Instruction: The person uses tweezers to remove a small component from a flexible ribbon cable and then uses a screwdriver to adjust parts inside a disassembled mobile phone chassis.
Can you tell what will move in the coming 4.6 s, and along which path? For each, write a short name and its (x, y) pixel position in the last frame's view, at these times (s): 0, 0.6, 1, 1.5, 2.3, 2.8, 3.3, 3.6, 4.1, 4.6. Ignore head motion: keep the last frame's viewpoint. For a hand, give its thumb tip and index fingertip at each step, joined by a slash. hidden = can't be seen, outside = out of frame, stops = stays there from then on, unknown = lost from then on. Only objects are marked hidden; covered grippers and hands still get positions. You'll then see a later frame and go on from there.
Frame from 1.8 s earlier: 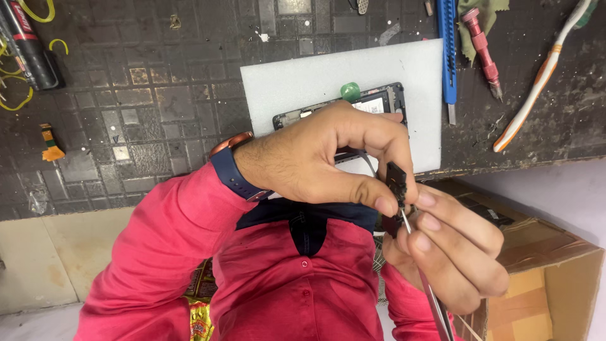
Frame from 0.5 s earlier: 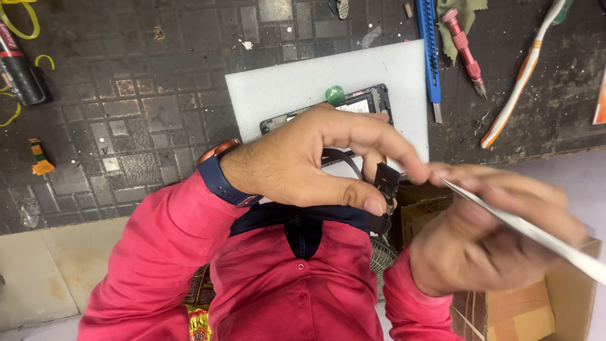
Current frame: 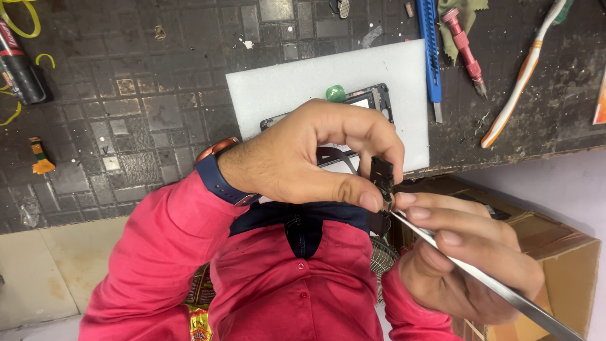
metal tweezers: (478, 275) (473, 277) (491, 268) (439, 286) (481, 264) (489, 295) (470, 298) (501, 286) (508, 251) (429, 286)
left hand: (374, 209)/(379, 181) (374, 210)/(378, 181) (370, 208)/(374, 180) (369, 206)/(360, 178) (368, 212)/(367, 190) (369, 217)/(349, 196) (364, 211)/(362, 189) (376, 205)/(367, 179) (376, 196)/(370, 176) (367, 200)/(363, 180)
right hand: (430, 230)/(462, 227) (413, 228)/(438, 219) (402, 211)/(417, 201) (377, 211)/(421, 224) (418, 234)/(446, 210) (445, 264)/(479, 247) (404, 238)/(439, 241) (390, 217)/(416, 214) (395, 210)/(411, 198) (375, 207)/(403, 224)

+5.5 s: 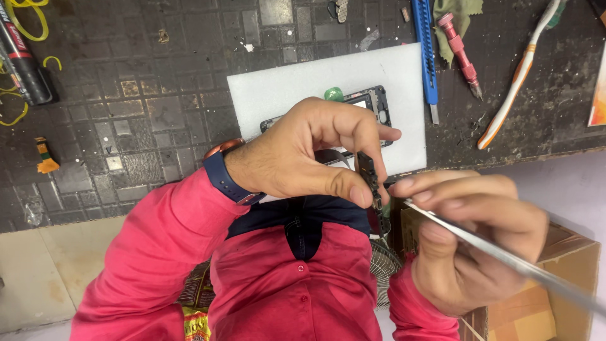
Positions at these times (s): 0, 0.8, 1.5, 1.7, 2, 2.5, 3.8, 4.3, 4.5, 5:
metal tweezers: (497, 253) (483, 275) (484, 269) (489, 273) (494, 268) (482, 275) (419, 294) (458, 301) (458, 300) (482, 293)
small black circuit board with ribbon cable: (374, 191) (374, 200) (375, 201) (376, 203) (376, 205) (376, 191) (372, 199) (373, 213) (377, 212) (379, 208)
left hand: (365, 203)/(362, 182) (364, 215)/(363, 192) (367, 214)/(366, 192) (367, 214)/(364, 192) (368, 216)/(367, 194) (368, 204)/(366, 182) (367, 213)/(357, 190) (363, 217)/(360, 196) (367, 218)/(363, 197) (371, 219)/(366, 197)
right hand: (429, 214)/(458, 202) (430, 242)/(452, 231) (430, 241)/(459, 220) (438, 247)/(471, 224) (440, 244)/(470, 224) (410, 224)/(432, 217) (381, 242)/(418, 254) (421, 256)/(477, 266) (421, 252)/(461, 262) (431, 257)/(441, 237)

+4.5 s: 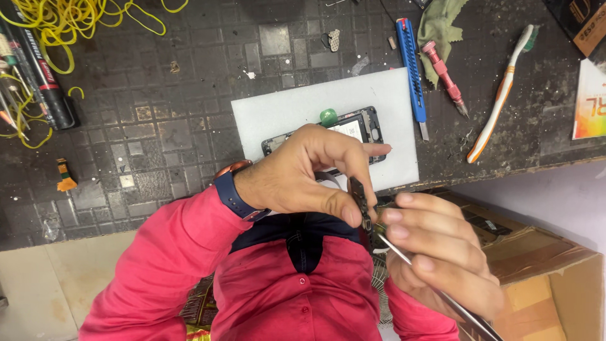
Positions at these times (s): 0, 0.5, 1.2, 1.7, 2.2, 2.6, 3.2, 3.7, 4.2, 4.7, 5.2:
metal tweezers: (437, 292) (455, 282) (449, 287) (399, 290) (393, 290) (391, 288) (436, 269) (485, 207) (464, 202) (453, 208) (483, 223)
small black circuit board with ribbon cable: (365, 216) (367, 212) (362, 215) (362, 217) (361, 224) (360, 224) (359, 225) (305, 164) (248, 138) (189, 111) (311, 200)
left hand: (356, 221)/(353, 203) (359, 222)/(355, 203) (356, 227)/(354, 210) (354, 228)/(352, 211) (351, 231)/(349, 213) (351, 232)/(349, 213) (350, 230)/(348, 210) (303, 180)/(306, 156) (173, 129)/(179, 132) (197, 126)/(187, 112) (304, 205)/(311, 179)
right hand: (404, 250)/(438, 257) (410, 251)/(420, 235) (362, 240)/(382, 224) (357, 243)/(371, 240) (366, 244)/(381, 246) (366, 247)/(380, 245) (379, 232)/(396, 237) (443, 204)/(430, 195) (421, 197)/(414, 191) (412, 197)/(405, 194) (403, 194)/(406, 186)

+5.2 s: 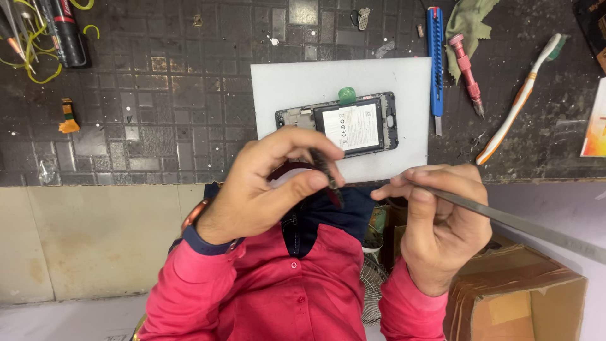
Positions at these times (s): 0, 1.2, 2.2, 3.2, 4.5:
metal tweezers: (502, 218) (450, 173) (379, 189) (478, 249) (482, 254)
small black circuit board with ribbon cable: (326, 175) (407, 180) (359, 179) (332, 204) (348, 207)
left hand: (319, 179)/(328, 155) (221, 151)/(313, 126) (347, 196)/(354, 170) (318, 199)/(342, 197) (340, 209)/(351, 204)
right hand: (421, 181)/(425, 174) (423, 208)/(402, 206) (379, 221)/(353, 211) (412, 246)/(434, 223) (415, 241)/(418, 223)

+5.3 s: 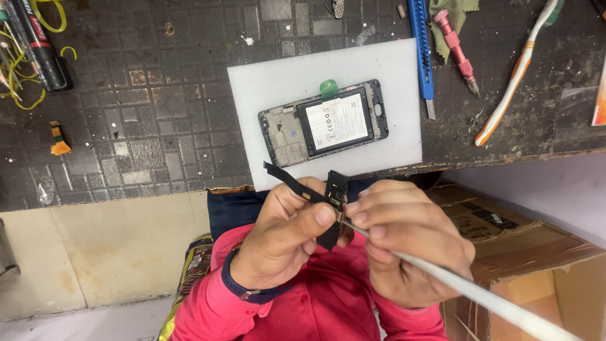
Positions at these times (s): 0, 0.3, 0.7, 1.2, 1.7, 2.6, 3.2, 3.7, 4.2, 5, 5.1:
metal tweezers: (450, 279) (397, 286) (368, 295) (384, 281) (437, 269) (458, 250) (396, 280) (375, 317) (363, 312) (473, 308) (477, 312)
small black circuit board with ribbon cable: (334, 206) (332, 215) (338, 229) (340, 239) (335, 215) (334, 209) (319, 206) (324, 236) (340, 260) (331, 254) (330, 255)
left hand: (326, 210)/(338, 208) (326, 218)/(334, 217) (332, 231)/(338, 229) (332, 239)/(342, 235) (328, 220)/(334, 219) (326, 216)/(331, 205) (315, 211)/(315, 211) (318, 244)/(320, 231) (331, 269)/(337, 250) (330, 266)/(333, 250) (330, 266)/(331, 251)
right hand: (372, 244)/(379, 226) (342, 248)/(361, 241) (355, 271)/(362, 276) (343, 267)/(374, 275) (375, 241)/(396, 232) (357, 223)/(372, 216) (327, 217)/(339, 220) (335, 265)/(349, 270) (331, 292)/(354, 312) (416, 307)/(417, 270) (411, 305)/(414, 271)

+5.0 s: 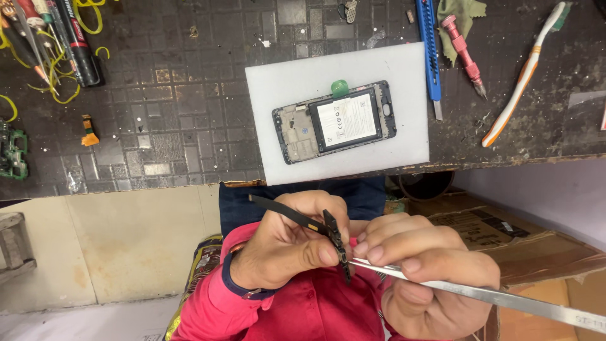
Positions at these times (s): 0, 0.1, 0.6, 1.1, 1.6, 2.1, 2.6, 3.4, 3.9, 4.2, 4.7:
metal tweezers: (473, 294) (476, 297) (474, 308) (453, 316) (390, 294) (454, 274) (424, 170) (464, 242) (447, 252) (431, 186) (431, 182)
small black circuit board with ribbon cable: (336, 242) (335, 244) (343, 248) (341, 248) (346, 227) (336, 208) (341, 211) (339, 209) (327, 208) (331, 208) (331, 222)
left hand: (334, 253)/(338, 240) (335, 254)/(336, 241) (341, 260)/(344, 247) (338, 257)/(342, 252) (340, 239)/(346, 226) (331, 214)/(337, 205) (334, 217)/(344, 209) (331, 215)/(337, 207) (322, 213)/(330, 201) (325, 214)/(335, 202) (320, 230)/(331, 220)
right hand: (416, 291)/(419, 258) (411, 288)/(416, 258) (417, 301)/(426, 272) (418, 310)/(429, 282) (364, 286)/(386, 274) (368, 230)/(372, 221) (375, 212)/(368, 212) (392, 232)/(393, 211) (361, 226)/(356, 215) (354, 210)/(351, 208) (383, 220)/(362, 224)

